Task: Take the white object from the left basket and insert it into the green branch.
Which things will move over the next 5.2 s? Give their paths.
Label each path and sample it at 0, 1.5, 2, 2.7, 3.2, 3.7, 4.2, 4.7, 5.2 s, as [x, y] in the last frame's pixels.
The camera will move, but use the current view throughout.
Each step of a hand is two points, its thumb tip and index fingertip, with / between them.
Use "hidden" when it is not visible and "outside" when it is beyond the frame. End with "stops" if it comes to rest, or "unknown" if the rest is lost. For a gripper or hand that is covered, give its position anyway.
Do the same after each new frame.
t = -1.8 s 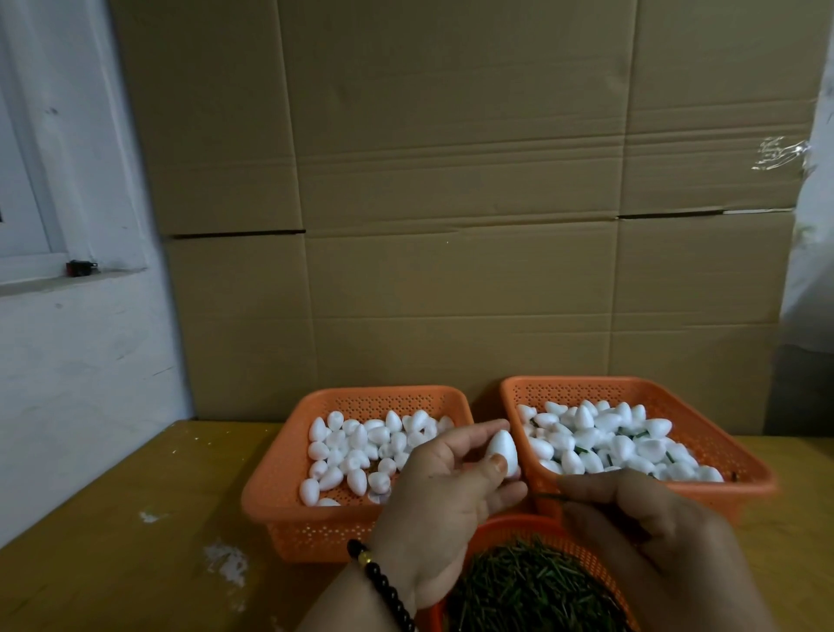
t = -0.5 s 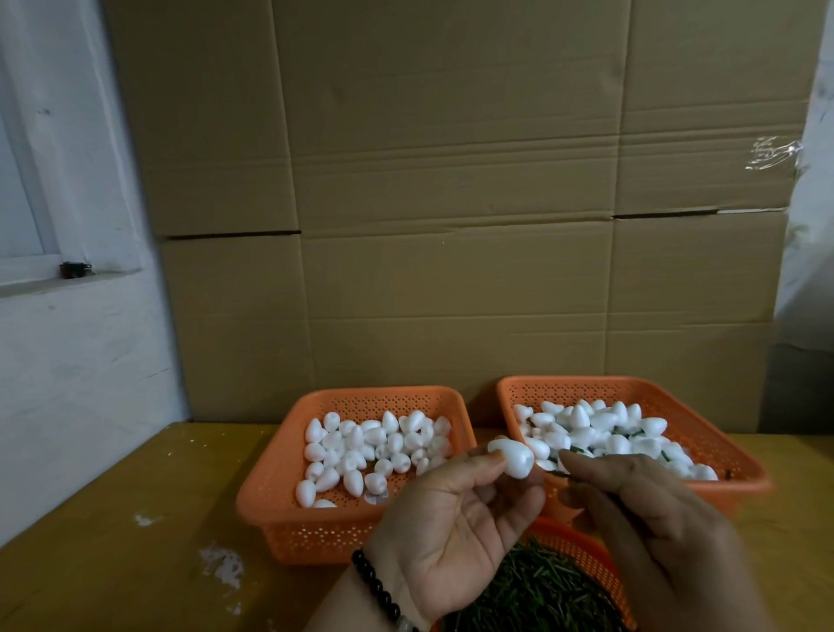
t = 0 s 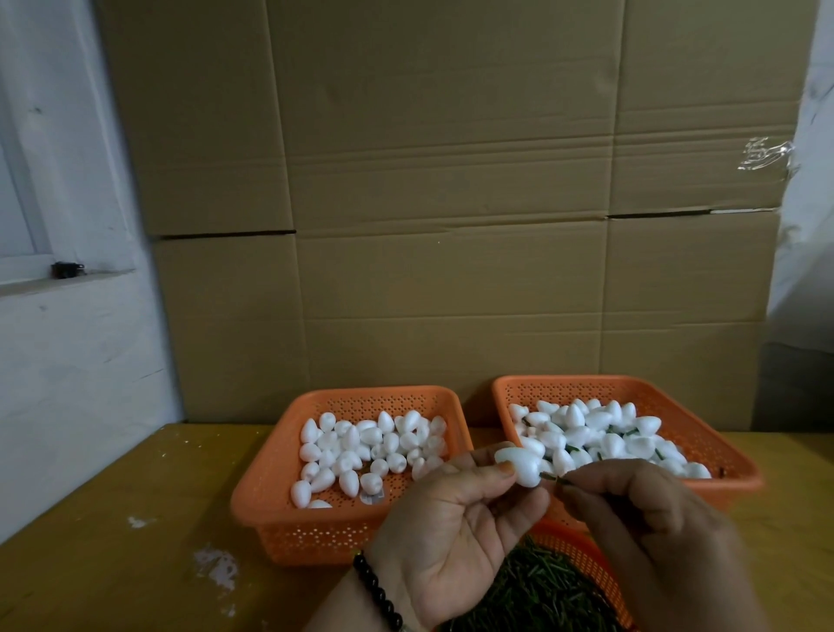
white foam bud: [520, 465] [537, 471] [493, 434] [500, 445] [526, 477] [520, 465] [527, 474] stops
short green stem: [554, 478] [566, 484] [546, 481] [517, 477] hidden hidden hidden [556, 492] [555, 495]
left hand: [530, 489]/[543, 466] [552, 498]/[547, 457] [502, 456]/[495, 416] [523, 463]/[502, 426] [553, 500]/[538, 455] [553, 493]/[539, 452] [547, 488]/[537, 462] [550, 498]/[543, 467] [546, 497]/[532, 460]
right hand: [566, 497]/[568, 486] [549, 492]/[566, 471] [545, 523]/[545, 489] [531, 528]/[537, 507] [562, 517]/[551, 464] [544, 506]/[551, 464] [545, 500]/[556, 500] [561, 513]/[560, 505] [539, 535]/[553, 479]

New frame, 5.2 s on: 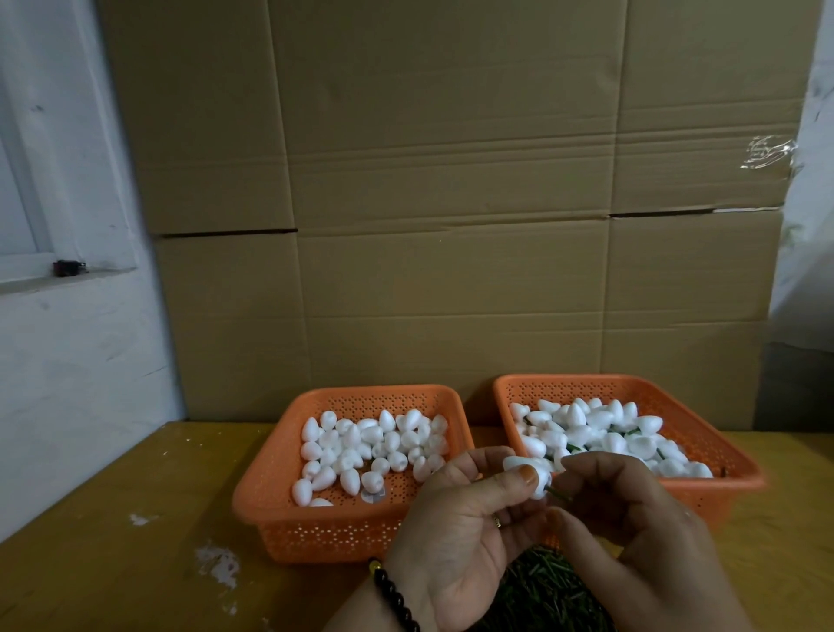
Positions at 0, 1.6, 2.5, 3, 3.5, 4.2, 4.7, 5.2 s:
white foam bud: hidden hidden hidden hidden hidden [479, 456] [469, 437] [464, 430]
left hand: [547, 495]/[533, 458] [363, 465]/[380, 442] unknown
right hand: [540, 534]/[554, 478] [510, 589]/[479, 603] unknown

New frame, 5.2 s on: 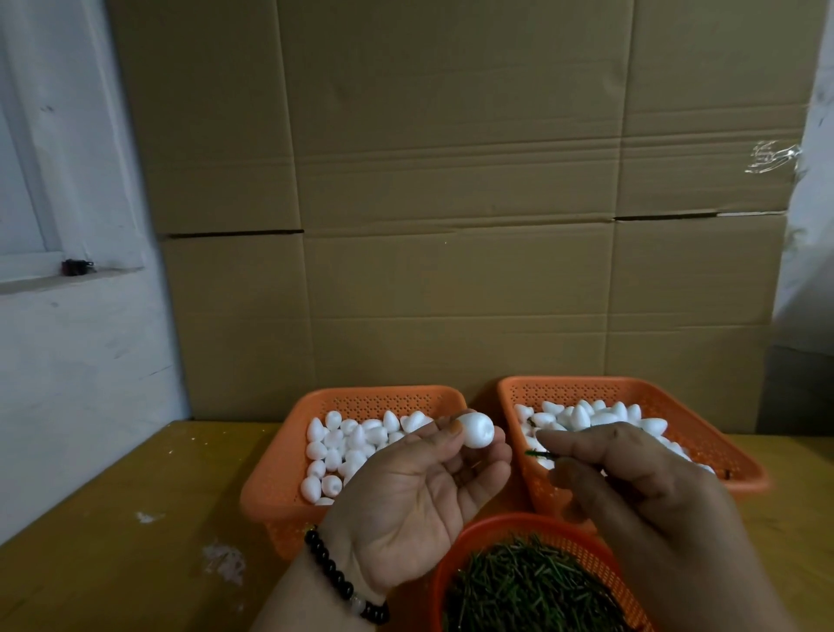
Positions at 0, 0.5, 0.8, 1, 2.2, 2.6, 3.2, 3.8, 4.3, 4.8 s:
white foam bud: [474, 430] [496, 449] [501, 454] [504, 456] [513, 466] [514, 467] [496, 444] [498, 441] [504, 447] [513, 471]
short green stem: [541, 453] [528, 459] [532, 464] [533, 466] [537, 474] [537, 474] [519, 467] [523, 467] [505, 484] hidden
left hand: [483, 434]/[496, 426] [501, 454]/[523, 438] [509, 462]/[530, 457] [510, 465]/[531, 459] [527, 476]/[539, 472] [530, 478]/[542, 474] [505, 463]/[518, 421] [506, 458]/[521, 413] [508, 464]/[530, 420] [542, 501]/[516, 426]
right hand: [546, 462]/[537, 426] [539, 474]/[543, 469] [547, 477]/[546, 472] [544, 470]/[544, 470] [544, 484]/[540, 477] [544, 480]/[539, 476] [548, 493]/[552, 452] [547, 488]/[547, 448] [553, 488]/[547, 451] [534, 484]/[534, 460]

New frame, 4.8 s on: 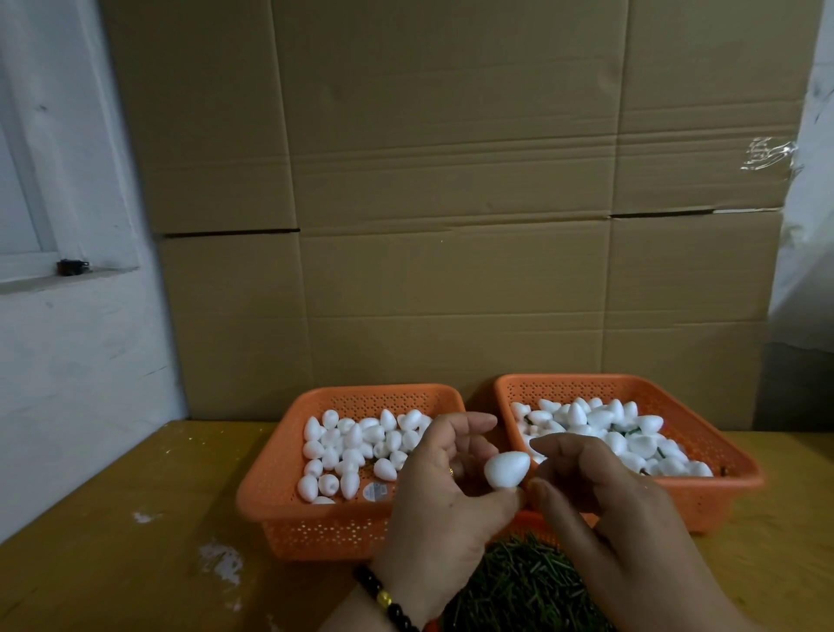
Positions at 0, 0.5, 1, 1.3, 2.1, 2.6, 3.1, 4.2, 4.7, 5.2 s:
white foam bud: [507, 469] [537, 477] [544, 464] [542, 465] [542, 469] [617, 423] hidden hidden hidden hidden
left hand: [536, 499]/[510, 424] [540, 498]/[546, 454] [527, 493]/[536, 452] [523, 492]/[530, 457] [521, 495]/[524, 466] [517, 492]/[511, 443] [505, 490]/[508, 461] [374, 501]/[389, 459] unknown
right hand: [527, 482]/[528, 458] [540, 494]/[520, 456] [545, 495]/[527, 443] [544, 493]/[526, 444] [542, 490]/[519, 441] [611, 437]/[616, 420] [611, 467]/[607, 438] [506, 619]/[488, 592] unknown

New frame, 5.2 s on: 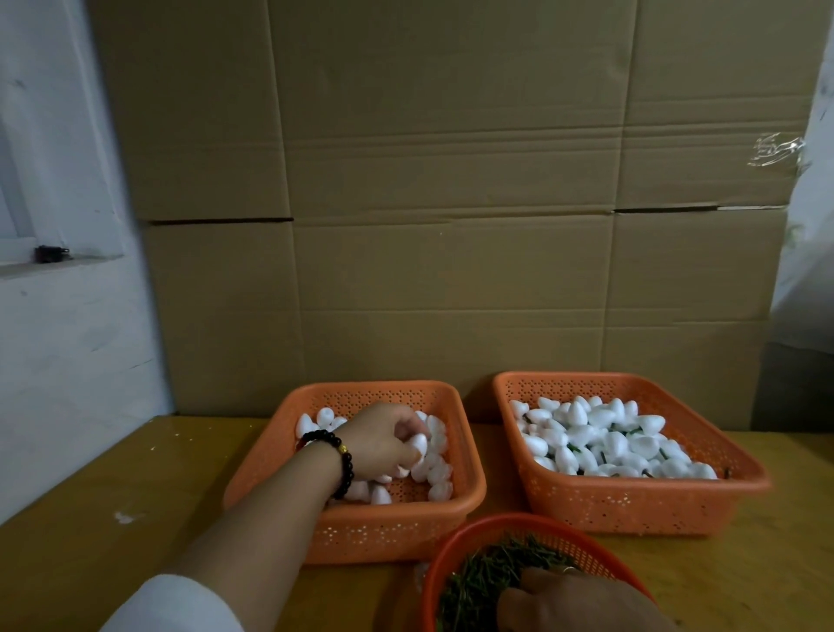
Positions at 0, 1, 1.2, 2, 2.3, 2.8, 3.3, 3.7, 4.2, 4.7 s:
white foam bud: hidden hidden hidden [519, 439] [499, 425] [506, 437] [513, 442] [514, 441] [528, 453] [533, 460]
short green stem: hidden hidden hidden hidden [543, 474] [555, 456] [556, 462] [552, 452] [555, 467] [558, 471]

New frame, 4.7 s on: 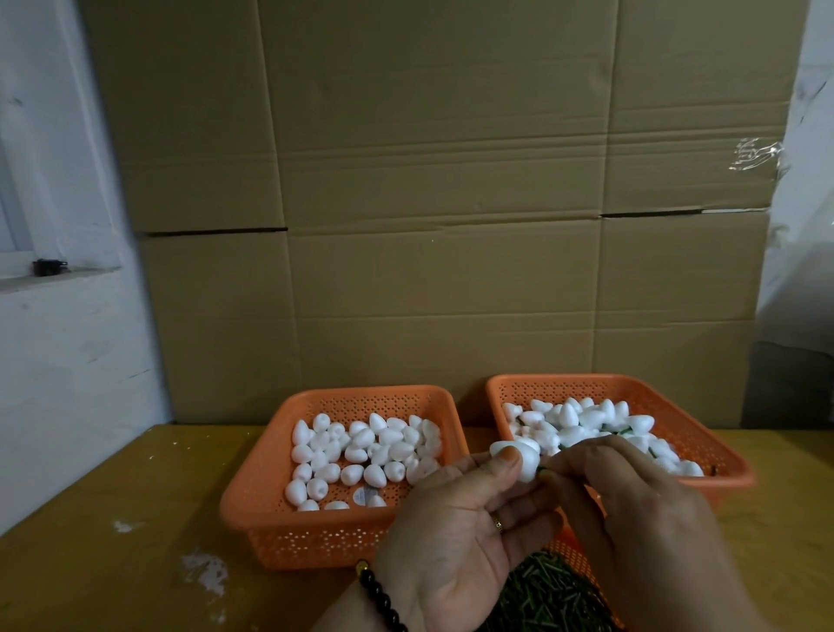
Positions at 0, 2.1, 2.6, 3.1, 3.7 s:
white foam bud: [519, 460] [510, 458] [516, 444] [559, 447] hidden
short green stem: [542, 470] [545, 458] [528, 421] [564, 430] hidden
left hand: [533, 469]/[540, 459] [521, 502]/[533, 446] [530, 484]/[537, 441] [539, 485]/[552, 478] [503, 471]/[505, 456]

